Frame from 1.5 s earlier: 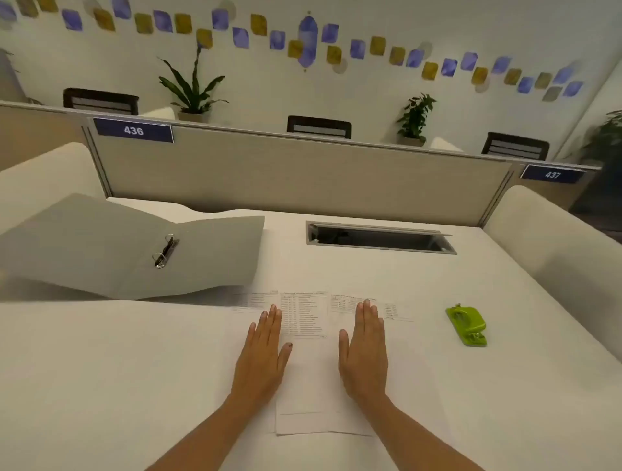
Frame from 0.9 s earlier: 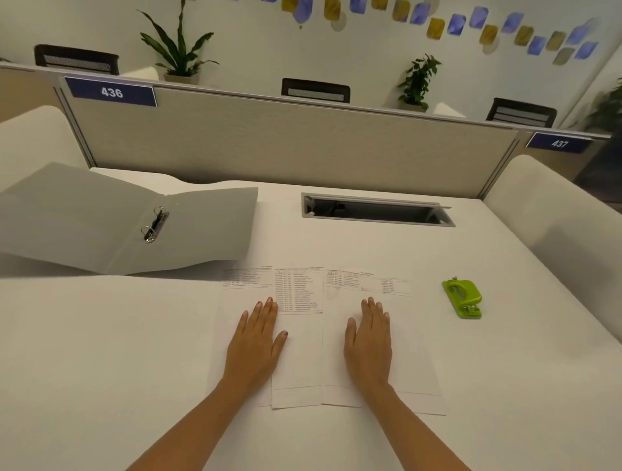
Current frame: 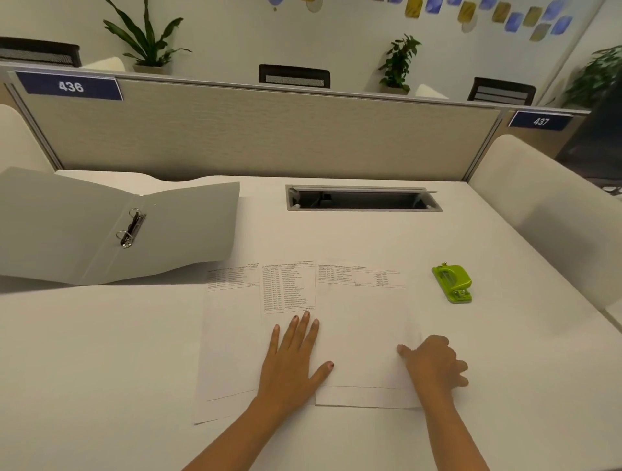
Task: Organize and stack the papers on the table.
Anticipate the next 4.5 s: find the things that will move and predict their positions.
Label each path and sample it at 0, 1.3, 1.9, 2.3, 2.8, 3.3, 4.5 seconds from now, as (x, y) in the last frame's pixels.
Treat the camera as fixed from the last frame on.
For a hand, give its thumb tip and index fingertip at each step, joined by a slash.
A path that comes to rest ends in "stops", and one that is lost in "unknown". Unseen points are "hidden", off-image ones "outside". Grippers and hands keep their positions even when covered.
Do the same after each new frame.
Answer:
printed sheet with short table: (233, 340) (233, 340) (233, 340) (233, 340) (233, 340) (233, 340) (293, 307)
printed sheet with long table: (290, 316) (290, 316) (287, 334) (197, 281) (200, 334) (217, 330) (179, 333)
printed sheet with small header table: (364, 332) (247, 309) (222, 321) (222, 329) hidden hidden hidden
left hand: (328, 361)/(312, 332) (210, 317)/(206, 300) (184, 330)/(182, 311) (189, 339)/(185, 322) (200, 335)/(202, 326) (175, 334)/(173, 314) (133, 346)/(130, 327)
right hand: (402, 346)/(433, 353) (337, 333)/(365, 325) (364, 328)/(369, 318) (353, 268)/(356, 261) (302, 319)/(300, 316) (311, 309)/(312, 306) (321, 293)/(336, 273)

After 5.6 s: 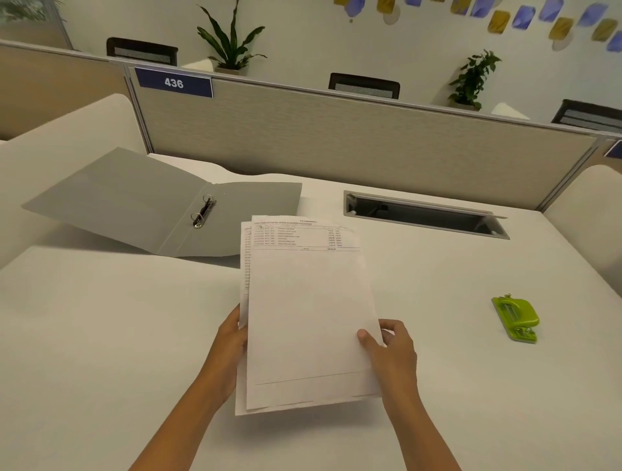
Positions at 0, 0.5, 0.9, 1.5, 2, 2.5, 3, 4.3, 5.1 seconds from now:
printed sheet with short table: (311, 313) (335, 269) (356, 262) (358, 245) (347, 237) (339, 213) (366, 239) (362, 260) (376, 221)
printed sheet with long table: (244, 311) (265, 254) hidden hidden hidden hidden hidden hidden hidden
left hand: (266, 308)/(270, 301) (274, 274)/(278, 261) (298, 251)/(298, 241) (303, 246)/(304, 240) (293, 237)/(294, 232) (291, 248)/(285, 232) (281, 254)/(279, 252) (286, 250)/(286, 250) (306, 213)/(284, 182)
right hand: (362, 327)/(373, 321) (372, 308)/(378, 300) (393, 281)/(407, 274) (406, 278)/(399, 278) (392, 287)/(394, 286) (385, 284)/(389, 271) (429, 281)/(436, 270) (423, 292)/(451, 276) (423, 253)/(420, 246)

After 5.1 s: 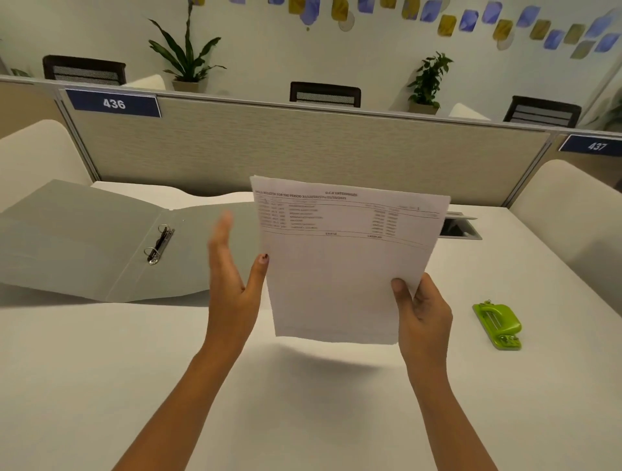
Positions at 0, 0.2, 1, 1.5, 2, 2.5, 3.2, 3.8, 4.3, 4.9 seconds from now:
printed sheet with short table: (342, 262) (340, 262) (336, 279) (332, 282) (291, 243) (305, 310) (326, 286) (334, 298) (353, 276) (387, 293)
left hand: (266, 249)/(237, 216) (265, 267)/(272, 267) (273, 301)/(279, 296) (271, 313)/(275, 312) (267, 298)/(269, 292) (237, 305)/(255, 296) (263, 287)/(260, 268) (265, 306)/(259, 294) (291, 306)/(286, 299) (339, 330)/(334, 321)
right hand: (399, 279)/(395, 271) (395, 284)/(392, 275) (380, 316)/(371, 317) (368, 327)/(365, 316) (344, 330)/(350, 324) (348, 333)/(346, 322) (397, 298)/(394, 283) (391, 315)/(392, 307) (393, 324)/(403, 304) (424, 319)/(427, 305)

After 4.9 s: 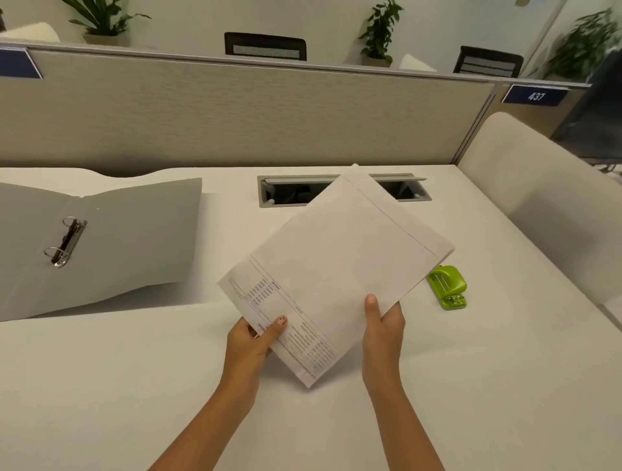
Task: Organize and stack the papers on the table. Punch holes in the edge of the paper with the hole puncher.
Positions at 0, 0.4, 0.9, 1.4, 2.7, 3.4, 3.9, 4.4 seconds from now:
printed sheet with short table: (332, 272) (349, 281) (360, 301) (380, 295) (389, 302) stops
green hole punch: (448, 286) (448, 286) (448, 286) (443, 285) (432, 288) stops
left hand: (282, 319)/(277, 309) (268, 277)/(282, 282) (332, 293)/(331, 287) (350, 286)/(347, 280) (357, 293)/(352, 286) stops
right hand: (372, 294)/(375, 280) (391, 290)/(393, 275) (415, 283)/(416, 270) (461, 274)/(459, 267) (443, 276)/(444, 270) (444, 272)/(443, 269) (434, 277)/(436, 279) (431, 281)/(439, 287)

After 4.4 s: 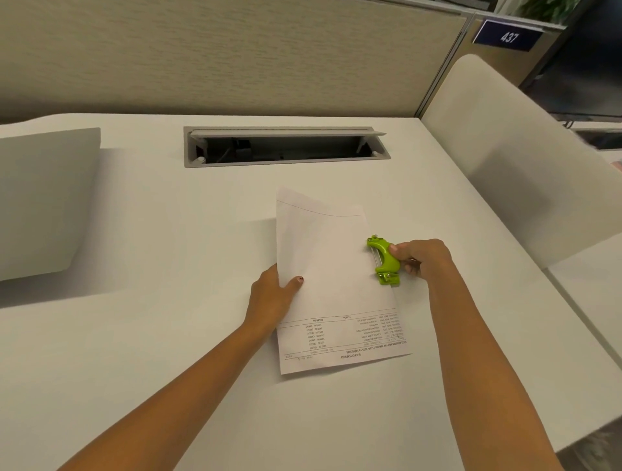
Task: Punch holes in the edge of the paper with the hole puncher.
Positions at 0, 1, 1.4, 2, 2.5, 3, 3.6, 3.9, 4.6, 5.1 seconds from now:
printed sheet with short table: (334, 282) (333, 282) (316, 286) (263, 245) (188, 313) (144, 308) (172, 248) (128, 231) (122, 252) (92, 279)
left hand: (299, 273)/(293, 263) (299, 272)/(295, 265) (279, 277)/(275, 270) (190, 258)/(197, 239) (97, 318)/(91, 295) (22, 315)/(27, 290) (6, 282)/(22, 290) (16, 259)/(14, 290) (29, 275)/(24, 275) outside
right hand: (383, 251)/(392, 257) (384, 249)/(390, 256) (383, 245)/(401, 249) (352, 252)/(342, 269) (259, 259)/(246, 265) (218, 287)/(217, 271) (250, 264)/(225, 264) (227, 250)/(204, 260) (203, 264)/(220, 260) (167, 292)/(161, 283)

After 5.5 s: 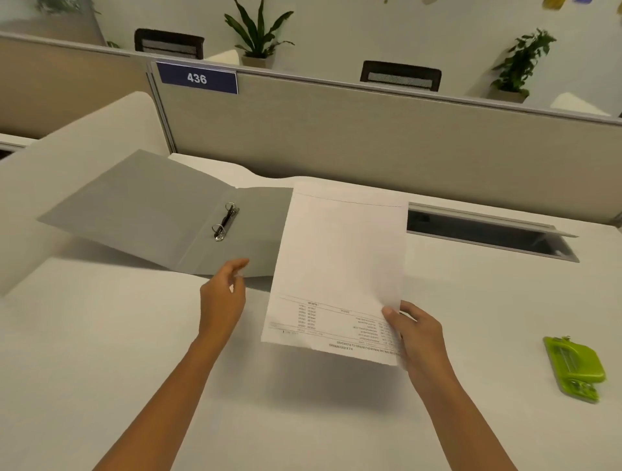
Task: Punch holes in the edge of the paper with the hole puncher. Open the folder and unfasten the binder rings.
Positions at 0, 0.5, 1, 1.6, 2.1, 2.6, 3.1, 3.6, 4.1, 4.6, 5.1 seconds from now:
printed sheet with short table: (340, 275) (369, 282) (392, 325) (402, 330) stops
gray ring binder: (215, 222) (215, 222) (215, 222) (215, 222) (217, 226) (220, 254) (217, 294) (211, 312) (218, 309) (224, 315) (229, 319)
left hand: (239, 276)/(246, 259) (234, 282)/(241, 251) (235, 282)/(243, 253) (236, 282)/(243, 251) (232, 285)/(244, 256) (227, 335)/(246, 297) (221, 398)/(245, 355) (246, 426)/(239, 372) (196, 341)/(199, 335) (205, 338)/(208, 338) (202, 339)/(209, 338)
right hand: (385, 307)/(386, 302) (407, 318)/(407, 312) (440, 347)/(441, 343) (406, 302)/(409, 288) (305, 262)/(322, 251) (320, 308)/(339, 285) (333, 383)/(352, 350) (339, 405)/(362, 367) (229, 356)/(230, 343) (209, 339)/(212, 343) (222, 342)/(219, 343)

